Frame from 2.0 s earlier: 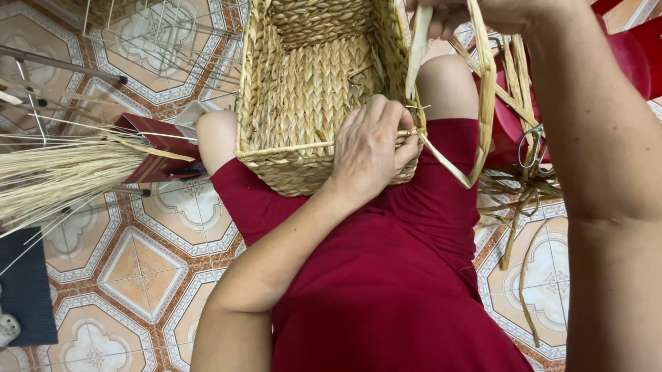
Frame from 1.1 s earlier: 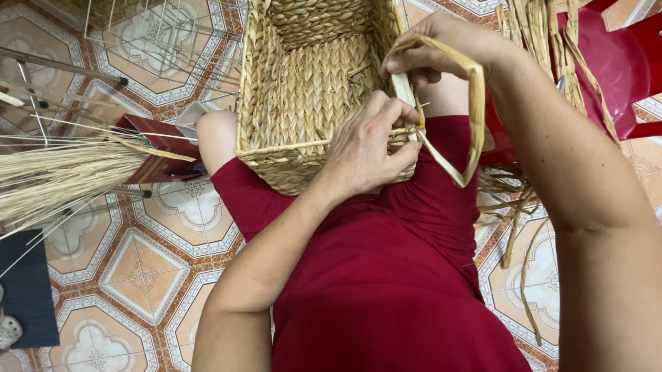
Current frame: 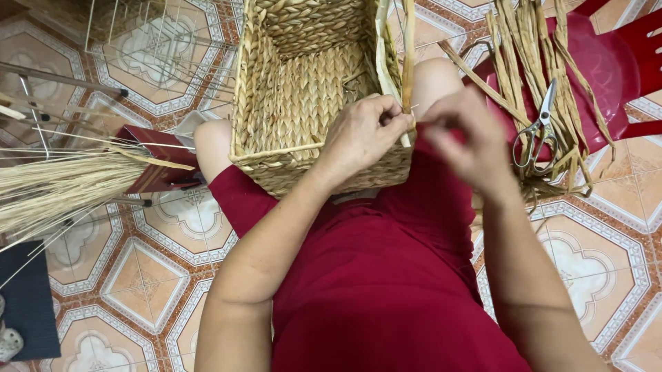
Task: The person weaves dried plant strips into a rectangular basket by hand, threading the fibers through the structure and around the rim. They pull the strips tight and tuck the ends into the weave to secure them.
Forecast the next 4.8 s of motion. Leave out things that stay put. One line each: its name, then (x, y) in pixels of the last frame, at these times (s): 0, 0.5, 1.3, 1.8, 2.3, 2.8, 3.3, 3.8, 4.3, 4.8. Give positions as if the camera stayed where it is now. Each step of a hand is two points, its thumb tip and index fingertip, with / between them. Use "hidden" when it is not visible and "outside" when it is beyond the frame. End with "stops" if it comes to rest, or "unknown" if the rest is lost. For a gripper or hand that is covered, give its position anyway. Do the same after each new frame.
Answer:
rectangular woven basket: (316, 91) (315, 92) (321, 95) (330, 100) (340, 117) (357, 98) (334, 104) (342, 105) (351, 103) (358, 99)
long dried plant strip: (408, 31) (507, 170) (555, 167) outside outside (382, 56) (383, 12) outside (325, 7) (262, 24)
left hand: (408, 121)/(392, 128) (406, 118)/(390, 122) (410, 120)/(398, 125) (403, 132)/(387, 145) (325, 123)/(316, 146) (241, 112)/(250, 114) (250, 136)/(244, 124) (260, 140)/(251, 128) (270, 140)/(264, 135) (277, 145)/(264, 131)
right hand: (428, 122)/(432, 107) (505, 184)/(509, 175) outside/(618, 180) outside outside (381, 55)/(380, 64) outside outside outside (265, 28)/(266, 50)

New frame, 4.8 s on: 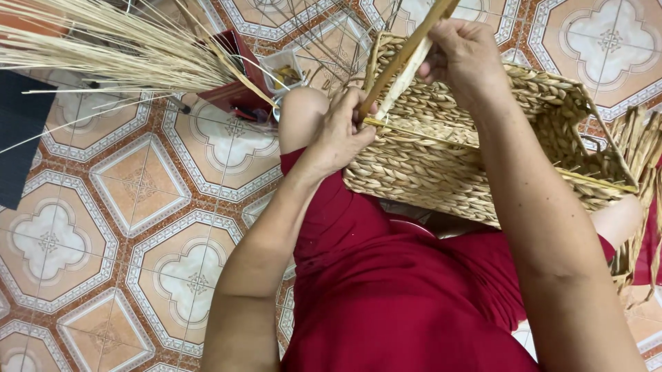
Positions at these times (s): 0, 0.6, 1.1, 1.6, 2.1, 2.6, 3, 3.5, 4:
long dried plant strip: (437, 14) (401, 16) (392, 15) (396, 23) (399, 18) (371, 23) (376, 43) (353, 226) (360, 252)
left hand: (373, 130)/(370, 112) (370, 131)/(368, 111) (371, 129)/(365, 107) (374, 130)/(363, 128) (371, 127)/(364, 131) (356, 121)/(358, 111) (368, 118)/(368, 111) (365, 117)/(365, 110) (363, 119)/(362, 107)
right hand: (436, 20)/(421, 40) (403, 50)/(392, 63) (388, 76)/(377, 78) (385, 103)/(378, 92) (381, 111)/(377, 105) (394, 89)/(395, 95) (380, 142)/(380, 137) (394, 281)/(379, 282) (343, 237)/(353, 225)

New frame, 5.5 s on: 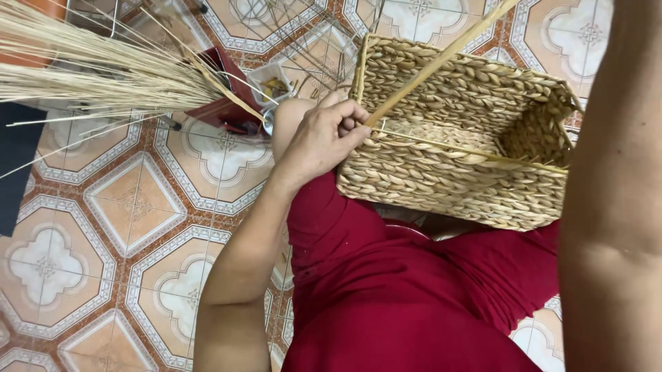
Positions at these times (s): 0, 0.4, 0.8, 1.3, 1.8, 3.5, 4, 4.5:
long dried plant strip: hidden (449, 41) (389, 33) (374, 40) (397, 49) hidden hidden (465, 52)
left hand: (366, 132)/(364, 122) (367, 137)/(363, 127) (360, 139)/(353, 122) (361, 140)/(354, 116) (366, 120)/(360, 120) (376, 137)/(376, 126) (382, 131)/(376, 129) (382, 152)/(382, 136)

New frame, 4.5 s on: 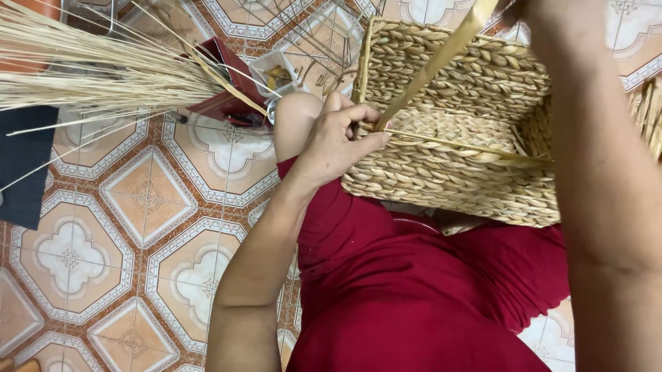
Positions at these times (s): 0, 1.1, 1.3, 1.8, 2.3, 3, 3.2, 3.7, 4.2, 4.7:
long dried plant strip: (468, 29) (458, 136) (381, 188) (407, 17) (389, 18) (374, 9) (375, 7) (384, 30) (388, 57) (374, 69)
left hand: (383, 140)/(382, 123) (375, 127)/(362, 115) (373, 129)/(370, 112) (373, 119)/(369, 113) (381, 135)/(375, 116) (374, 134)/(368, 115) (372, 135)/(366, 114) (376, 117)/(369, 119) (377, 122)/(373, 125) (380, 146)/(368, 123)
right hand: outside (463, 86)/(447, 104) (402, 160)/(390, 146) outside/(478, 18) (444, 8)/(430, 23) (405, 28)/(398, 44) (400, 37)/(395, 54) (397, 136)/(401, 118) (401, 175)/(405, 174) (408, 182)/(411, 179)

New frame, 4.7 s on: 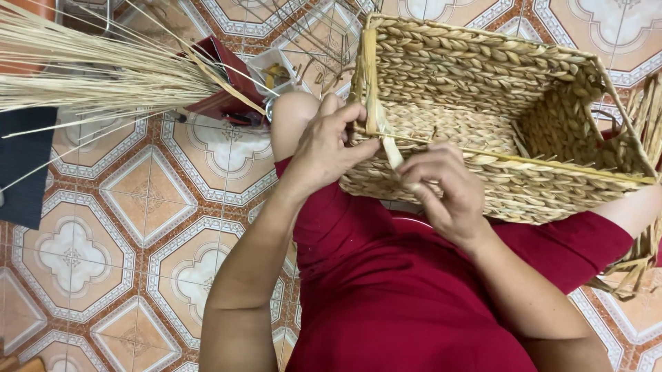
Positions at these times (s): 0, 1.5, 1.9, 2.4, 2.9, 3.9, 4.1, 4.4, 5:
long dried plant strip: (370, 67) (462, 274) (439, 271) (436, 113) (435, 26) (408, 14) (406, 15) (416, 17) (408, 17)
left hand: (377, 146)/(365, 122) (375, 148)/(374, 121) (373, 139)/(373, 121) (377, 130)/(372, 126) (379, 118)/(368, 119) (373, 133)/(361, 108) (372, 134)/(360, 110) (378, 133)/(366, 122) (375, 133)/(362, 111)
right hand: (406, 183)/(408, 180) (438, 252)/(439, 234) (403, 256)/(397, 235) unknown

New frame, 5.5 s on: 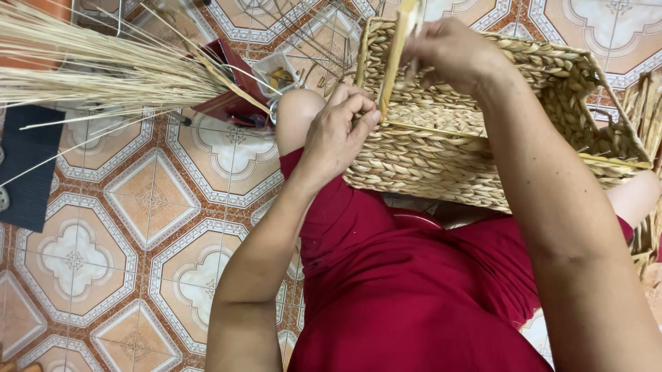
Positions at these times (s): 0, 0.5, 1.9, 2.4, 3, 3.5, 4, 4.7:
long dried plant strip: (403, 21) (394, 48) (389, 78) (388, 229) (520, 213) (498, 228) (444, 242) (418, 249)
left hand: (376, 117)/(370, 114) (376, 113)/(366, 117) (373, 117)/(366, 119) (373, 119)/(365, 120) (381, 130)/(384, 122) (406, 168)/(394, 179) (448, 237)/(448, 239) (423, 265)/(416, 257)
right hand: (405, 36)/(401, 55) (417, 65)/(430, 55) (379, 155)/(390, 153) (389, 176)/(380, 153) (498, 203)/(487, 195) (497, 224)/(502, 208) (530, 191)/(536, 188) (397, 150)/(399, 124)

